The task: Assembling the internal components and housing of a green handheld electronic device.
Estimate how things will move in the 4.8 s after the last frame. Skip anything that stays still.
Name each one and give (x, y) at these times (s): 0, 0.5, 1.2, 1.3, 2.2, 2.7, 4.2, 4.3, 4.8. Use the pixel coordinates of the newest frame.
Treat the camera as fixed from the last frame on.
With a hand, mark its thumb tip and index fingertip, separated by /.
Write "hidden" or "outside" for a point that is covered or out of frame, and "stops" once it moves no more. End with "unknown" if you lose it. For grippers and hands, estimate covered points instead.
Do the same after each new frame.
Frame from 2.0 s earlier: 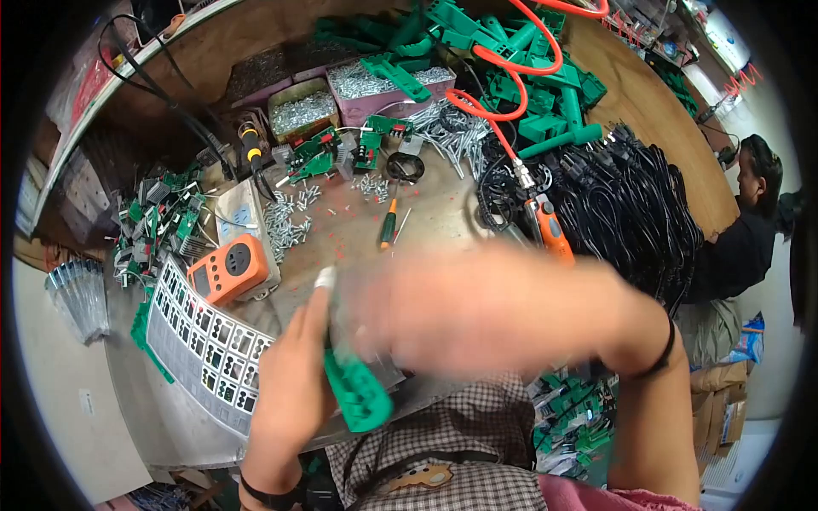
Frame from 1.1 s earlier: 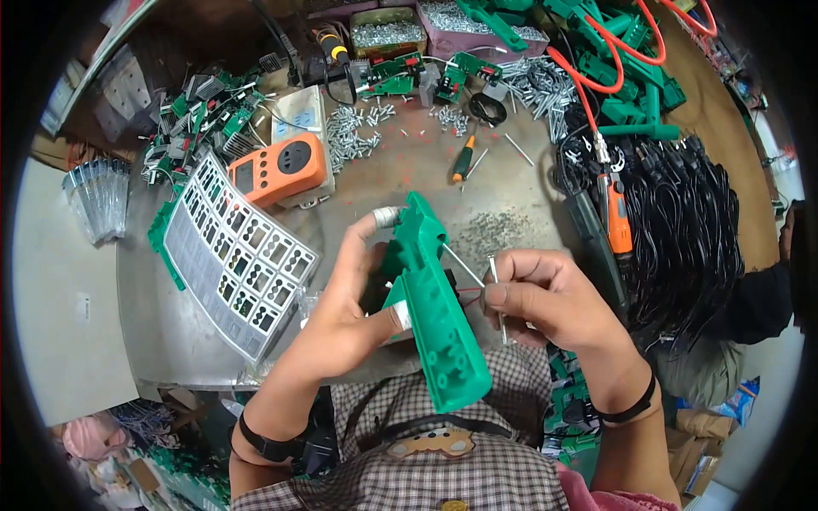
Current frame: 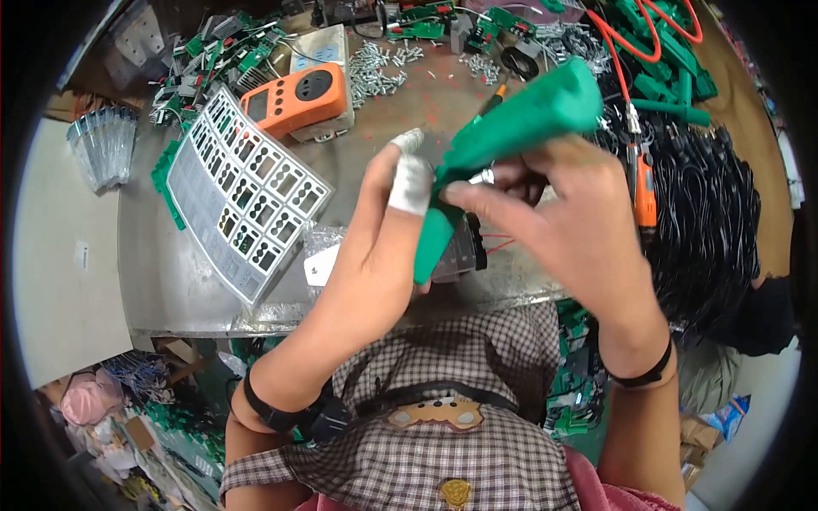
green plastic housing half: (486, 151) (581, 199) (520, 213) (522, 218) (510, 228) (507, 229) (500, 229) (499, 228) (497, 236)
dark green electric screwdriver: (626, 210) (626, 210) (626, 210) (626, 210) (625, 214) (619, 213) (610, 225) (613, 226) (621, 195)
long silver screw: (532, 225) (539, 253) hidden hidden hidden hidden hidden hidden hidden
left hand: (405, 160)/(413, 157) (463, 280)/(456, 150) (504, 197)/(501, 130) (512, 203)/(513, 179) (498, 191)/(495, 188) (496, 192)/(495, 190) (493, 190)/(488, 186) (489, 187)/(485, 184) (481, 157)/(476, 157)
right hand: (472, 197)/(491, 168) (614, 215)/(580, 166) (537, 218)/(504, 194) (525, 222)/(495, 205) (710, 200)/(688, 166) (700, 189)/(682, 173) (688, 203)/(667, 184) (694, 209)/(672, 190) (698, 172)/(674, 154)

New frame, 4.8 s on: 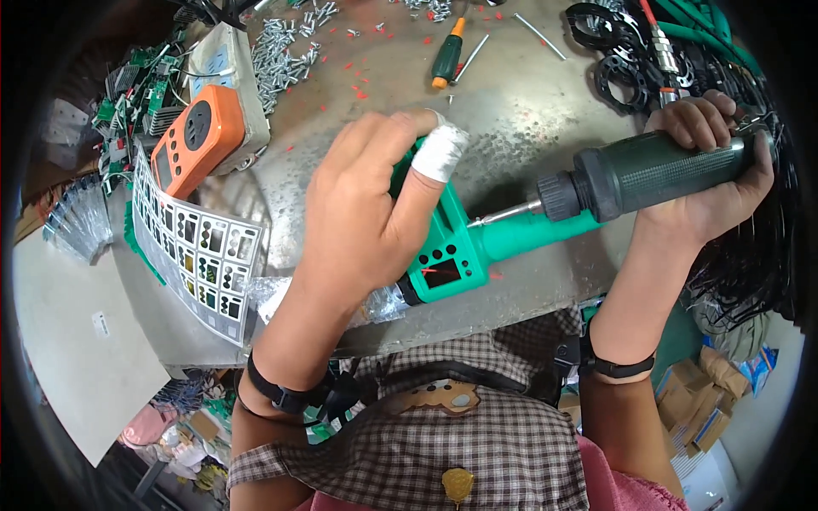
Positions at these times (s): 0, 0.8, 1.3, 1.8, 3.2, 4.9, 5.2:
green plastic housing half: (470, 239) (487, 243) (460, 214) stops
dark green electric screwdriver: (652, 171) (633, 161) (651, 165) (648, 210) stops
left hand: (423, 139)/(426, 130) (465, 152)/(454, 128) (153, 266)/(126, 256) unknown
right hand: (762, 150)/(729, 112) (725, 132)/(691, 87) (651, 203)/(669, 122) (699, 171)/(711, 122) unknown

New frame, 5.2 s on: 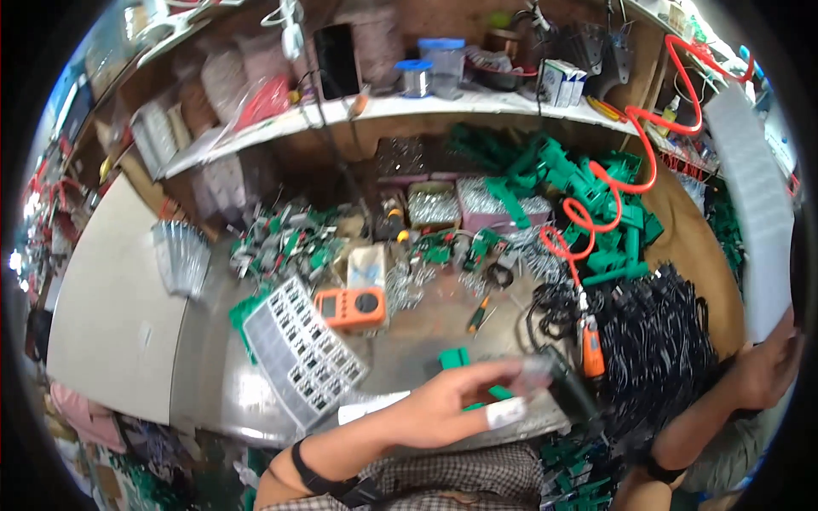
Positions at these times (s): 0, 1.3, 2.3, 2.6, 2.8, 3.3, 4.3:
green plastic housing half: (463, 368) (463, 368) (463, 368) (463, 368) (463, 368) (463, 368) (470, 414)
sheet of green round stickers: hidden (259, 293) (339, 386) (372, 403) (397, 395) (412, 387) (220, 375)
left hand: (505, 411)/(525, 361) (257, 329)/(264, 316) (301, 407)/(305, 366) (348, 410)/(346, 353) (390, 395)/(379, 339) (423, 384)/(413, 326) (249, 345)/(237, 312)

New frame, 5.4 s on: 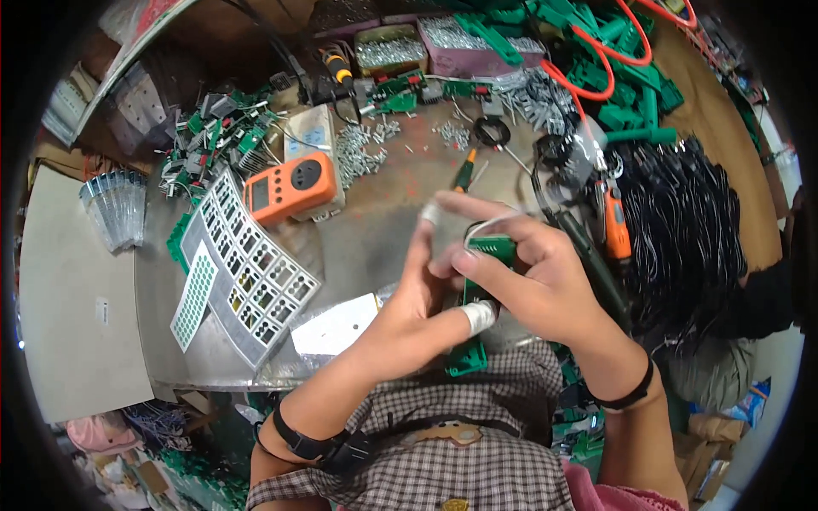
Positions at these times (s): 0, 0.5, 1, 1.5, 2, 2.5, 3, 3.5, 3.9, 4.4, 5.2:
green plastic housing half: (468, 342) (468, 342) (468, 342) (468, 342) (486, 291) (475, 294) (465, 285) (460, 291) (456, 291) (461, 293) (463, 294)
metal blade in bubble wrap: (343, 326) (343, 326) (343, 326) (343, 326) (368, 311) (376, 307) (401, 315) (400, 316) (400, 318) stops
circuit board with heat sink and wires: (489, 255) (496, 299) (530, 301) (586, 293) (600, 295) (568, 303) (528, 314) stops
left hand: (475, 308)/(430, 214) (382, 296)/(425, 297) (395, 339)/(419, 303) (436, 345)/(446, 295) (439, 290)/(443, 245) (420, 349)/(437, 292) (392, 330)/(394, 274) (388, 339)/(381, 277) (384, 342)/(377, 275) (386, 334)/(374, 274) (389, 332)/(371, 276)
right hand: (466, 270)/(466, 182) (468, 311)/(451, 272) (493, 304)/(484, 304) (540, 293)/(544, 276) (563, 288)/(566, 264) (529, 299)/(529, 279) (485, 309)/(486, 284) (478, 306)/(479, 281) stops

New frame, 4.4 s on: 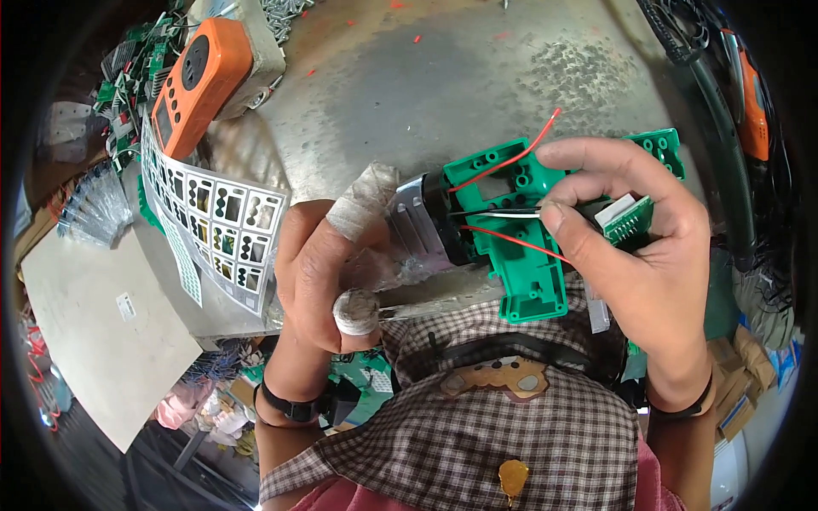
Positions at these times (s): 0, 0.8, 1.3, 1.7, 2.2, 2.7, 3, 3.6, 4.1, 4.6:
green plastic housing half: (521, 207) (519, 210) (517, 208) (517, 207) (516, 201) (527, 307) (526, 327) (530, 312) (535, 306) (539, 306)
metal blade in bubble wrap: (404, 243) (402, 240) (401, 237) (402, 234) (394, 236) (330, 303) (341, 316) (324, 303) (323, 298) (326, 296)
circuit board with heat sink and wires: (625, 220) (628, 218) (627, 219) (621, 213) (622, 236) (555, 437) (536, 433) hidden hidden hidden
left hand: (361, 316)/(352, 162) (364, 315)/(349, 165) (360, 324)/(344, 164) (380, 316)/(344, 161) (438, 268)/(377, 166) (369, 255)/(291, 269) (369, 260)/(308, 275) (380, 264)/(294, 272) (373, 258)/(289, 271) (372, 254)/(294, 267)
right hand: (554, 213)/(550, 152) (559, 210)/(551, 149) (557, 209)/(551, 145) (552, 207)/(544, 141) (548, 233)/(550, 157) (510, 403)/(488, 425) (507, 417)/(485, 411) (496, 414)/(494, 410) (509, 381)/(513, 420) (503, 384)/(506, 421)

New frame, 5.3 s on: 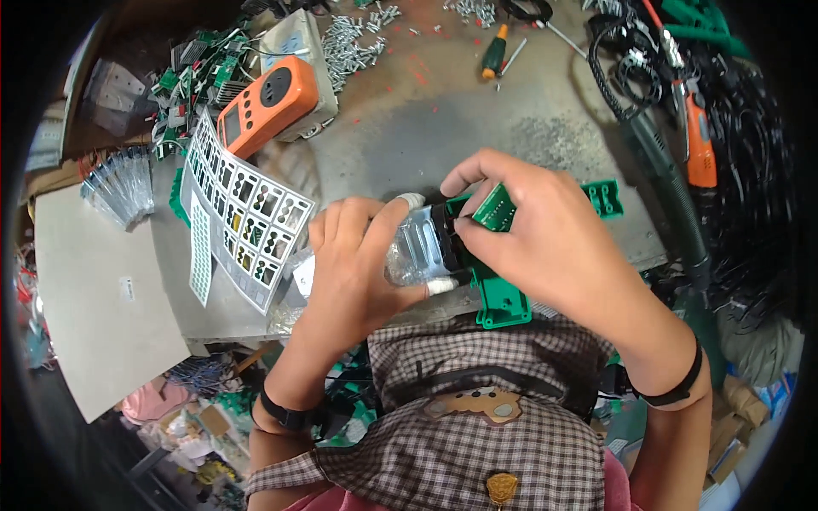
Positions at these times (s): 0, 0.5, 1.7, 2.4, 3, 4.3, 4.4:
green plastic housing half: (505, 275) (457, 188) (457, 188) (457, 188) (457, 188) (480, 257) (483, 252)
metal blade in bubble wrap: (399, 249) (356, 256) (356, 256) (356, 256) (356, 256) (331, 238) (332, 235)
circuit board with heat sink and wires: (492, 208) (544, 273) (482, 244) (486, 244) (473, 239) hidden hidden
left hand: (421, 288)/(409, 195) (485, 285)/(494, 234) (427, 224)/(414, 109) (442, 202)/(418, 112) (407, 188)/(400, 107) (464, 158)/(443, 149) (465, 148)/(447, 143)
right hand: (474, 228)/(467, 186) (500, 207)/(484, 170) (508, 179)/(498, 121) (508, 305)/(459, 247) (494, 294)/(461, 245) (469, 164)/(468, 125) (475, 158)/(472, 119)

